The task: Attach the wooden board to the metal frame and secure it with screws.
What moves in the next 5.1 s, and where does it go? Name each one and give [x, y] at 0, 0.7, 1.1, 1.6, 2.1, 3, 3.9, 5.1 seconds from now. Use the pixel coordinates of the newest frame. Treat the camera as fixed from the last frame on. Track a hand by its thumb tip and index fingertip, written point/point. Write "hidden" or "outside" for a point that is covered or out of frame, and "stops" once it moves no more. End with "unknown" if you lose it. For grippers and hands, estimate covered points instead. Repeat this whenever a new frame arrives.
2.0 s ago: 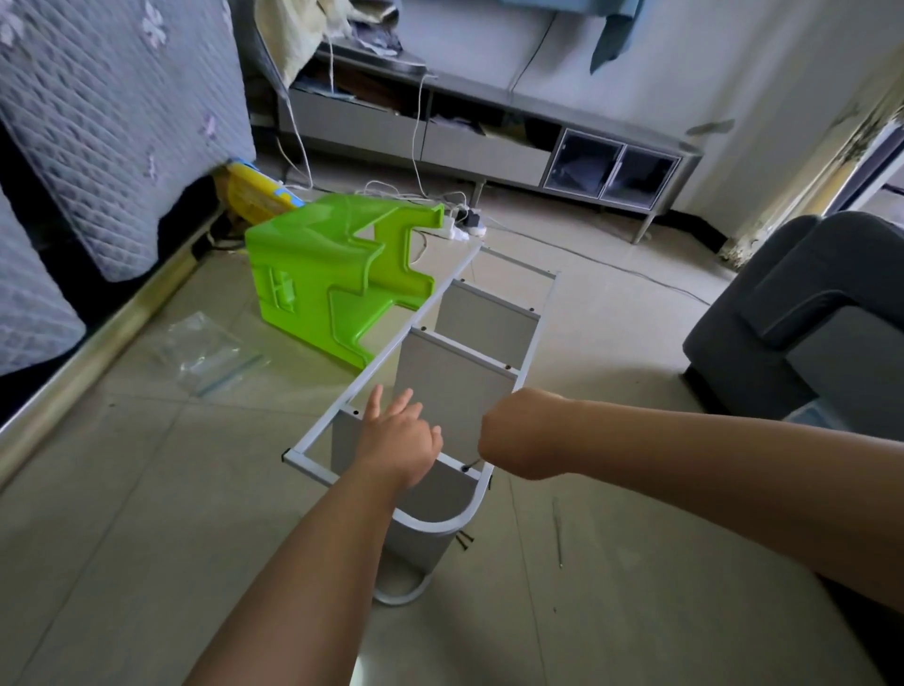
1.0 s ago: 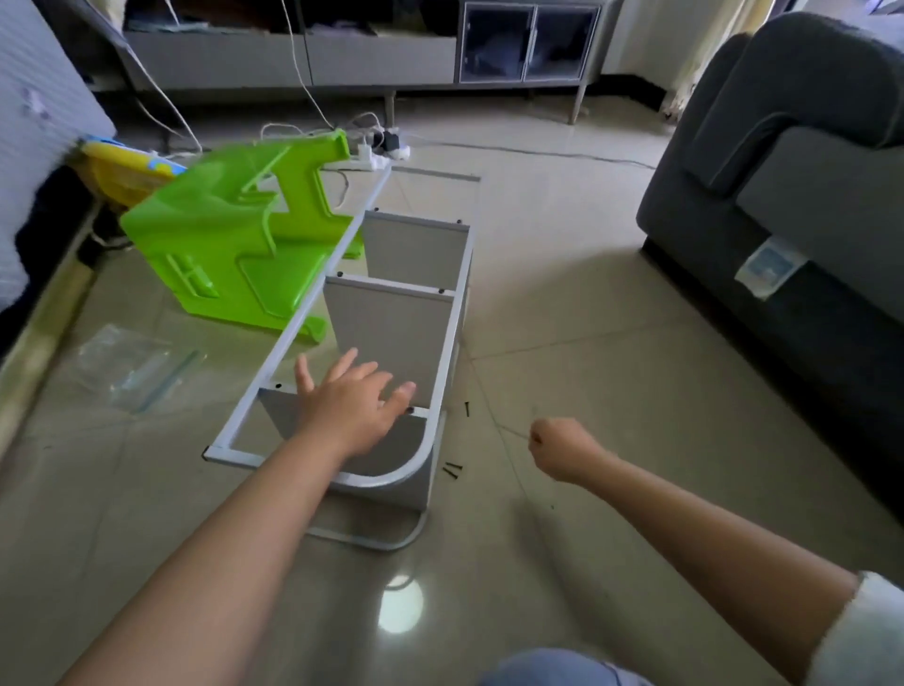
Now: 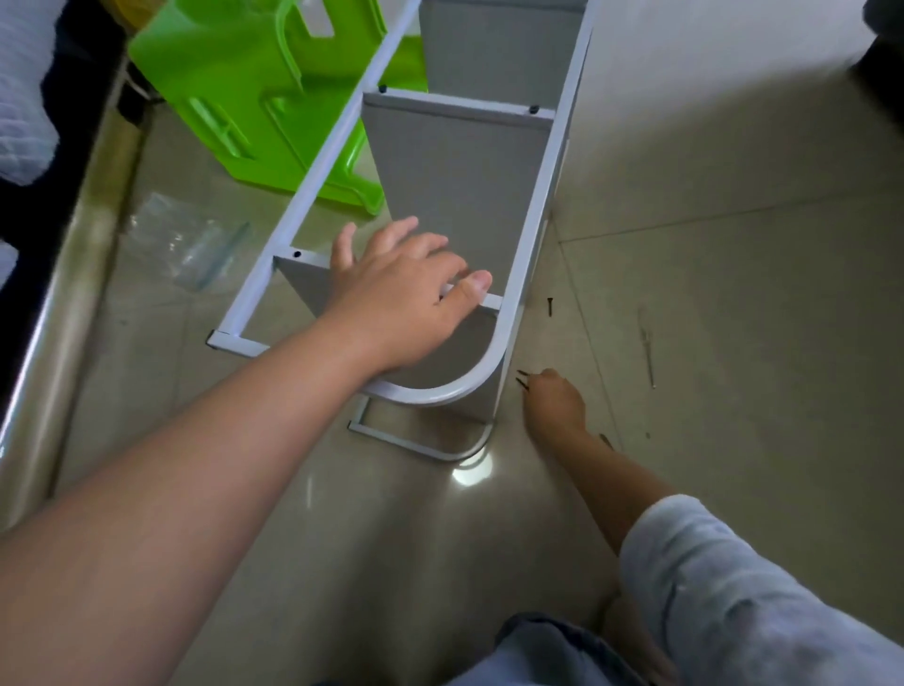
white metal rack with grey boards: [455, 177] [455, 177] [450, 171] [435, 175] [436, 164] [434, 164] [421, 181] [451, 184]
small clear-handled screwdriver: [606, 441] [606, 441] [606, 441] [606, 441] [606, 441] [606, 441] [606, 441] [636, 186]
black screw: [523, 383] [562, 264] [323, 231] [324, 244] [314, 251] hidden [304, 240] [304, 240]
left hand: [483, 266]/[468, 274] [368, 266]/[348, 200] [297, 284]/[269, 223] [288, 270]/[299, 249] [292, 253]/[301, 258] [277, 254]/[280, 278] [269, 247]/[280, 220] [304, 256]/[294, 223]
right hand: [539, 384]/[537, 382] [580, 272]/[561, 271] [324, 212]/[335, 222] [331, 227]/[328, 236] [314, 232]/[323, 244] [308, 238]/[320, 252] [555, 224]/[542, 222] [633, 183]/[620, 183]

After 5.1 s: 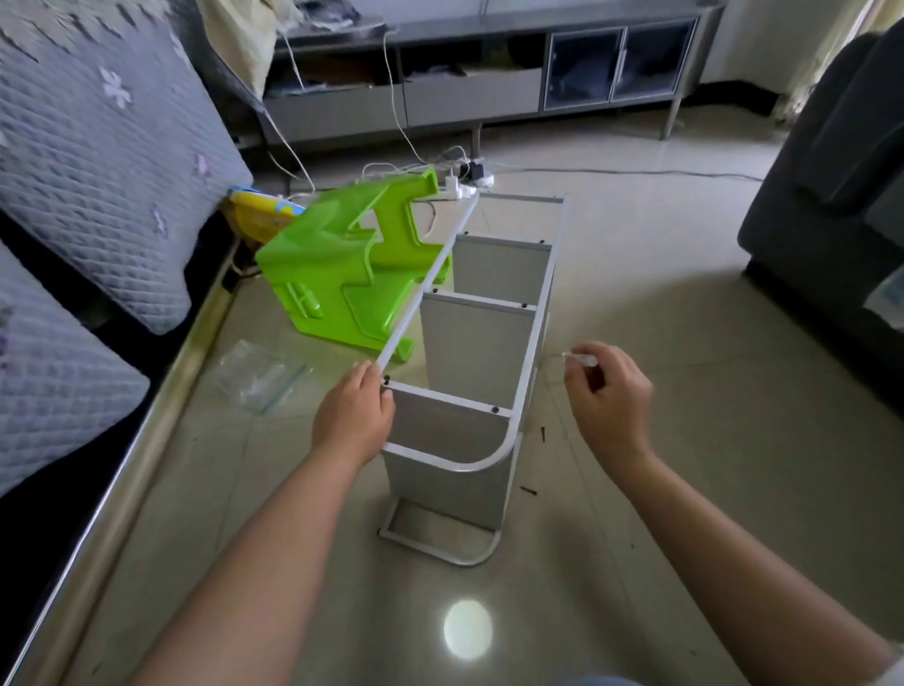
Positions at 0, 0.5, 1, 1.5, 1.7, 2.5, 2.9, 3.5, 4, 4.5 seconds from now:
small clear-handled screwdriver: [573, 358] [361, 349] [358, 350] [360, 349] [356, 351] [361, 355] [362, 344] [360, 337] [357, 352] [354, 353]
left hand: [383, 388]/[374, 368] [369, 389]/[368, 356] [366, 387]/[367, 352] [367, 388]/[366, 353] [366, 387]/[365, 353] [368, 387]/[363, 353] [370, 387]/[360, 355] stops
right hand: [575, 355]/[569, 354] [381, 330]/[383, 321] [390, 322]/[396, 325] [395, 324]/[395, 328] [387, 329]/[390, 333] [390, 345]/[389, 319] [368, 315]/[405, 310] [385, 322]/[390, 309] [373, 332]/[378, 320] [373, 328]/[381, 317]

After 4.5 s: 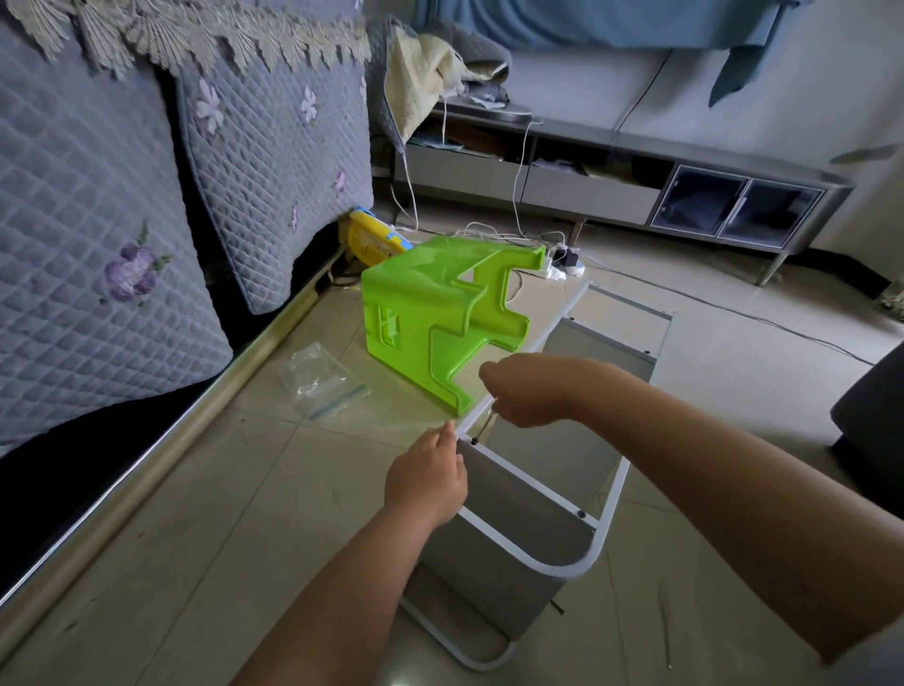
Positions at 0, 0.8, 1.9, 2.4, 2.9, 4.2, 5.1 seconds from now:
small clear-handled screwdriver: [490, 417] [497, 412] [484, 423] [485, 430] [573, 428] [668, 398] [664, 399]
left hand: [457, 445]/[448, 408] [456, 446]/[447, 407] [455, 448]/[445, 408] [448, 457]/[445, 414] [458, 480]/[456, 477] [516, 411]/[499, 370] [514, 415]/[497, 372]
right hand: [490, 391]/[497, 381] [494, 394]/[514, 410] [499, 393]/[514, 404] [493, 418]/[522, 431] [585, 427]/[595, 456] [684, 393]/[672, 395] [677, 389]/[664, 396]

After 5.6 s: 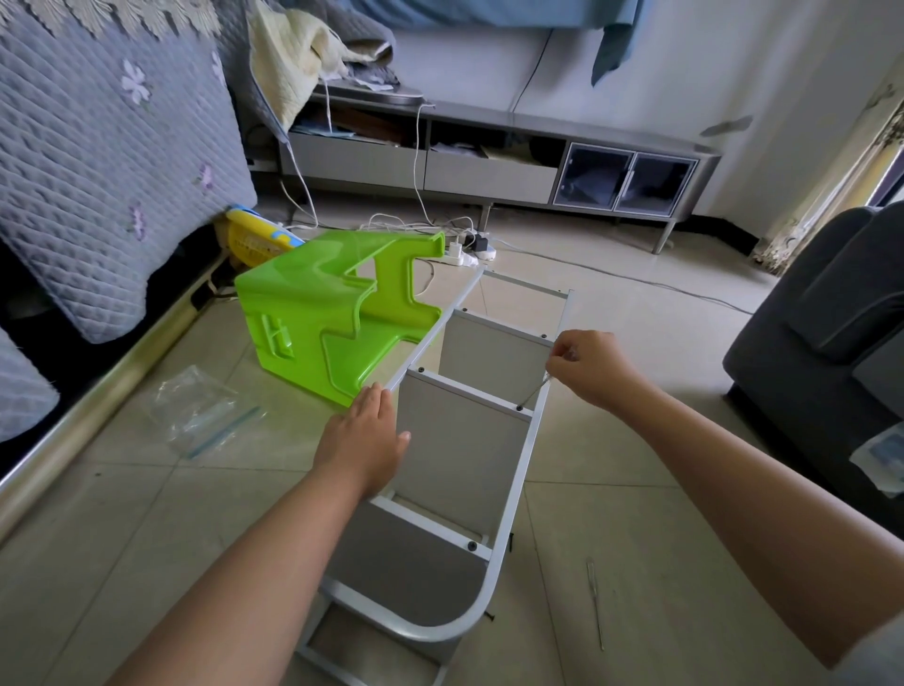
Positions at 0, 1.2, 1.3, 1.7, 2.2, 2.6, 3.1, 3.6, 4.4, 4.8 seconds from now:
white metal rack with grey boards: [459, 447] [458, 448] [457, 448] [457, 448] [461, 448] [456, 448] [455, 449] [456, 450] [460, 429] [451, 429]
small clear-handled screwdriver: [545, 379] [529, 381] [532, 379] [534, 381] [471, 347] [441, 352] [445, 349] [430, 345] [430, 328] [436, 337]
left hand: [405, 423]/[384, 377] [407, 427]/[384, 380] [406, 427]/[384, 378] [407, 425]/[387, 377] [406, 426]/[386, 377] [404, 427]/[384, 377] [404, 427]/[383, 379] [401, 429]/[379, 378] [390, 392]/[393, 386] [373, 426]/[372, 412]
right hand: [555, 361]/[548, 368] [540, 346]/[545, 362] [542, 348]/[549, 361] [551, 351]/[564, 366] [486, 332]/[478, 335] [454, 341]/[442, 339] [457, 336]/[447, 337] [437, 319]/[438, 322] [425, 307]/[429, 313] [434, 315]/[442, 318]

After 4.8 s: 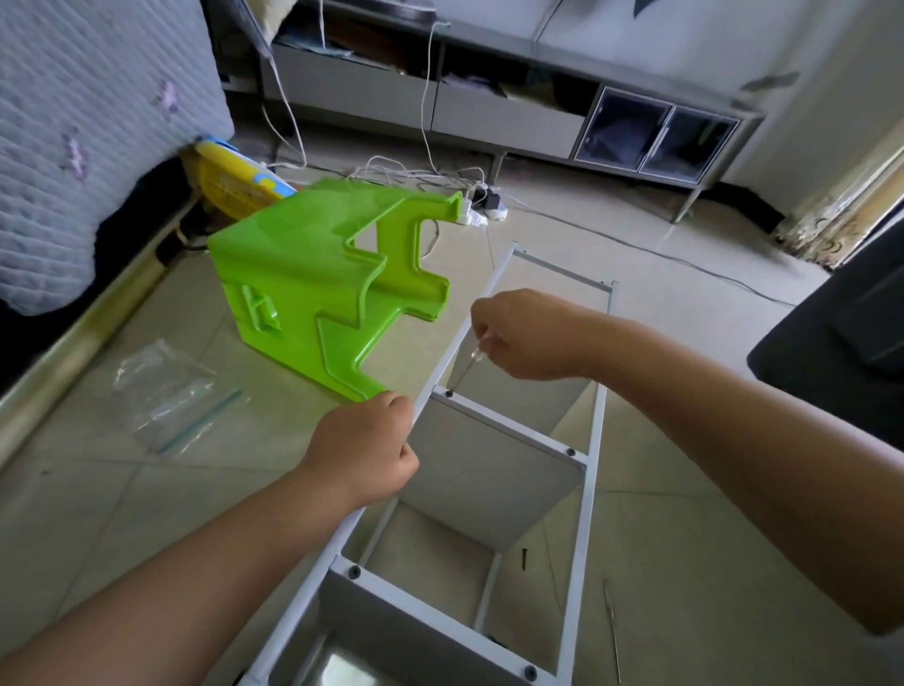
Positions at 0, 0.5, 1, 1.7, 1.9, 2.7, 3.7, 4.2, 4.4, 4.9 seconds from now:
white metal rack with grey boards: [487, 474] [498, 472] [494, 467] [493, 470] [494, 470] [493, 471] [509, 471] stops
small clear-handled screwdriver: [475, 356] [588, 305] [634, 319] [632, 324] [632, 320] [616, 311] [538, 287] [532, 287] [533, 287] [509, 271]
left hand: [388, 463]/[388, 447] [456, 398]/[427, 380] [494, 363]/[468, 314] stops
right hand: [475, 329]/[482, 329] [602, 282]/[608, 308] [655, 306]/[643, 306] [654, 307]/[636, 309] [650, 304]/[634, 307] [631, 287]/[632, 292] [556, 278]/[541, 272] [551, 276]/[535, 274] [550, 272]/[536, 273] [513, 236]/[514, 246]

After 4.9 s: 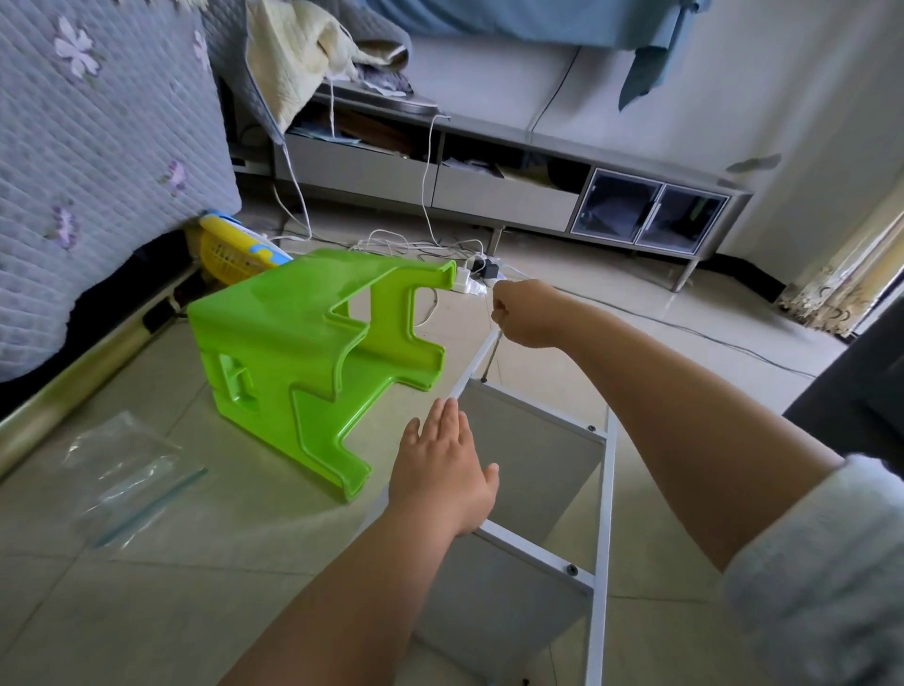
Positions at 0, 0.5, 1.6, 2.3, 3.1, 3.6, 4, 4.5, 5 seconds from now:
white metal rack with grey boards: [501, 587] [504, 584] [499, 587] [487, 589] [506, 643] [498, 655] [491, 672] [470, 638] [462, 611]
small clear-handled screwdriver: [497, 341] [510, 342] [510, 349] [695, 523] outside outside hidden hidden hidden
left hand: [488, 450]/[455, 391] [489, 448]/[457, 391] [488, 450]/[457, 392] [492, 493]/[465, 473] outside outside outside/[420, 604] [284, 622]/[315, 527] [267, 608]/[313, 511]
right hand: [501, 305]/[503, 315] [521, 321]/[525, 319] [517, 318]/[532, 337] [729, 538]/[702, 546] outside outside outside [602, 632]/[575, 627] [543, 628]/[532, 619]

